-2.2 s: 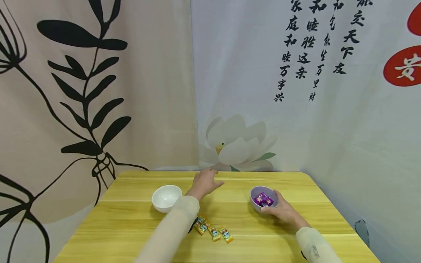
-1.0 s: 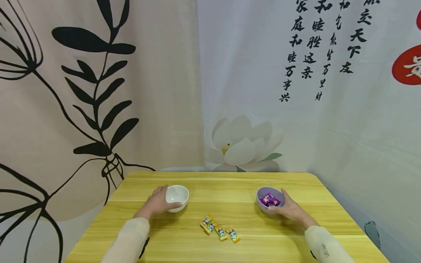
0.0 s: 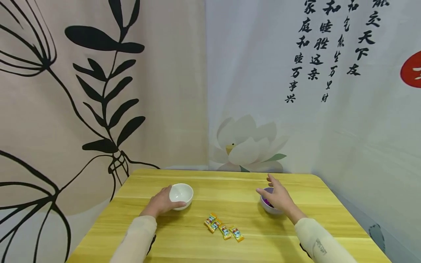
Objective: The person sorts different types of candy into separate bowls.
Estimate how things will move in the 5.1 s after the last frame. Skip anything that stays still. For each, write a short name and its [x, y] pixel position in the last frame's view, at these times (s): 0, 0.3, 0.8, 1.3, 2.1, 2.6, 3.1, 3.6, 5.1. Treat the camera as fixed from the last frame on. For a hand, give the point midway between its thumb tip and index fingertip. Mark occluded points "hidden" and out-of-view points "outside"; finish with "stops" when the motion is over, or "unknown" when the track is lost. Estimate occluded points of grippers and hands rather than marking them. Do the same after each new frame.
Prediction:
yellow wrapped candy: [237, 235] [237, 235] [237, 235] [237, 235] [234, 232] [234, 232] [235, 229] [234, 228] [191, 190]
right hand: [259, 181] [246, 188] [238, 208] [233, 227] [234, 232] [233, 233] [234, 230] [233, 227] [191, 190]

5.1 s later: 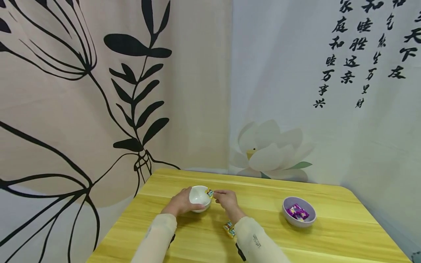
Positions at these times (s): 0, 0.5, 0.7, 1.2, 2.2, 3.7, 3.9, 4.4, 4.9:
yellow wrapped candy: [210, 193] [198, 201] stops
yellow wrapped candy: [243, 239] [243, 239] [243, 239] [243, 239] [242, 237] [244, 234] [246, 229] [246, 217] [239, 208]
right hand: [210, 193] [219, 194] [225, 195] [234, 204] [238, 234] [241, 234] [242, 232] [240, 217] [233, 208]

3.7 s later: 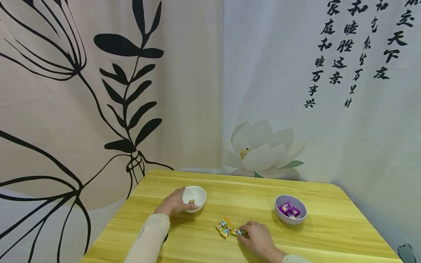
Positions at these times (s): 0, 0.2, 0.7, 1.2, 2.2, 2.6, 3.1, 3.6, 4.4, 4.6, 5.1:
yellow wrapped candy: [237, 232] [239, 228] [239, 216] [232, 207] [209, 195] [206, 198] [192, 202] stops
right hand: [235, 233] [235, 230] [233, 217] [227, 207] [205, 197] [197, 195] [206, 196] [216, 201] [219, 217] [218, 219] [217, 220]

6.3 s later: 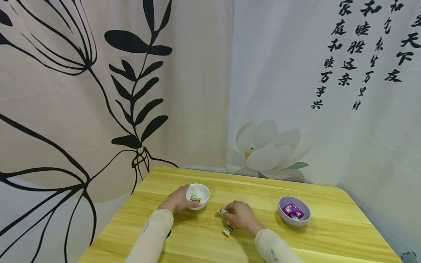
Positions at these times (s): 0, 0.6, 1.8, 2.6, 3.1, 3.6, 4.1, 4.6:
yellow wrapped candy: [223, 212] [218, 196] [196, 198] stops
yellow wrapped candy: [229, 230] [229, 230] [229, 230] [229, 230] [229, 230] [223, 227] [222, 222] [222, 215]
right hand: [221, 212] [215, 198] [209, 196] [222, 213] [225, 225] [221, 226] [220, 222] [220, 215]

